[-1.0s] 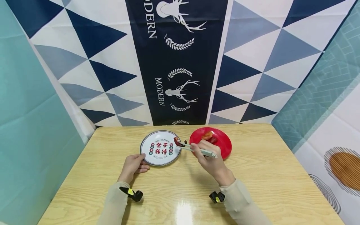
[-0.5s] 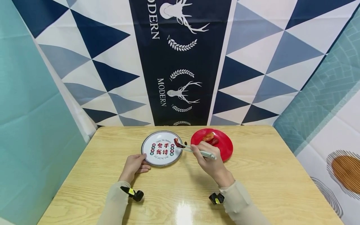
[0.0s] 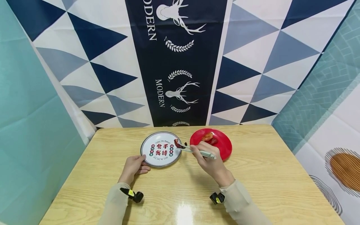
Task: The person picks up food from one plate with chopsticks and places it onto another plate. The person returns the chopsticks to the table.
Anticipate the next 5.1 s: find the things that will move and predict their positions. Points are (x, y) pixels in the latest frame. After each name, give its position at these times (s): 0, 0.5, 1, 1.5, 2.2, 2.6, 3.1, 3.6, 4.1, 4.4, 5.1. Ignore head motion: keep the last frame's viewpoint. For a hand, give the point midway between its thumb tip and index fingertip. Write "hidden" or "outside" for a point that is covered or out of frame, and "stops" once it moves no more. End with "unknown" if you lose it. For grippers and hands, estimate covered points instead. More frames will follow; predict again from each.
pale green chopsticks: (197, 152) (197, 152) (196, 152) (195, 152) (189, 154) (189, 154) (187, 154) (187, 156) (185, 156) (184, 157) (183, 159)
dark red octopus tentacle: (179, 145) (179, 146) (178, 145) (177, 146) (174, 150) (173, 150) (172, 151) (171, 153) (170, 153) (169, 154) (167, 156)
right hand: (197, 152) (196, 152) (196, 151) (195, 152) (191, 155) (190, 155) (189, 156) (187, 157) (185, 158) (184, 159) (182, 160)

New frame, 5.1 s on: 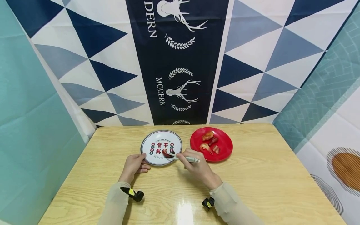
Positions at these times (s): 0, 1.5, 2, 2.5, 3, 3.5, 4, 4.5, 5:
pale green chopsticks: (183, 158) (188, 160) (200, 161) (214, 162) (228, 161) (234, 162) (236, 163) (234, 161) (233, 160)
right hand: (183, 160) (189, 161) (202, 162) (216, 162) (230, 160) (235, 161) (238, 160) (238, 161) (235, 160)

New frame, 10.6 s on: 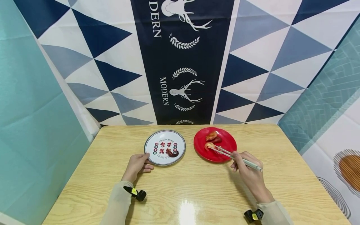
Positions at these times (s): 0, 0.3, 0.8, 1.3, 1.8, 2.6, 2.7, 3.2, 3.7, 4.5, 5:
orange shrimp: (209, 145) (209, 144) (210, 144) (210, 143) (210, 143) (209, 141) (209, 141) (209, 140) (208, 140) (208, 138) (205, 137)
right hand: (238, 158) (238, 157) (239, 157) (240, 156) (241, 156) (240, 153) (240, 153) (239, 153) (239, 152) (239, 151) (236, 150)

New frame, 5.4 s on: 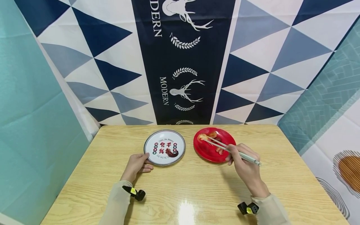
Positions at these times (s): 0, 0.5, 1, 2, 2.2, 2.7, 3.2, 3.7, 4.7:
pale green chopsticks: (230, 151) (228, 149) (227, 148) (227, 147) (226, 147) (225, 147) (223, 147) (220, 146) (216, 147)
orange shrimp: (202, 137) (201, 137) (200, 139) (197, 142) (197, 142) (196, 143) (193, 143) (190, 144) (187, 144)
right hand: (233, 150) (231, 149) (230, 150) (229, 148) (229, 147) (227, 146) (225, 145) (223, 145) (220, 146)

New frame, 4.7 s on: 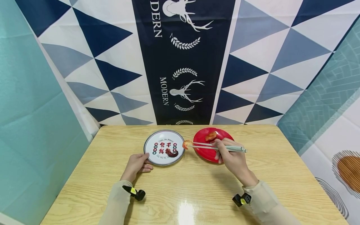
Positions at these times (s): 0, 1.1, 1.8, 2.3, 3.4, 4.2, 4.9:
pale green chopsticks: (216, 147) (210, 147) (206, 147) (202, 149) (196, 144) (193, 146) (199, 144)
orange shrimp: (187, 144) (182, 146) (179, 147) (177, 149) (175, 145) stops
right hand: (220, 145) (213, 147) (210, 146) (205, 148) (198, 142) (195, 144) (201, 142)

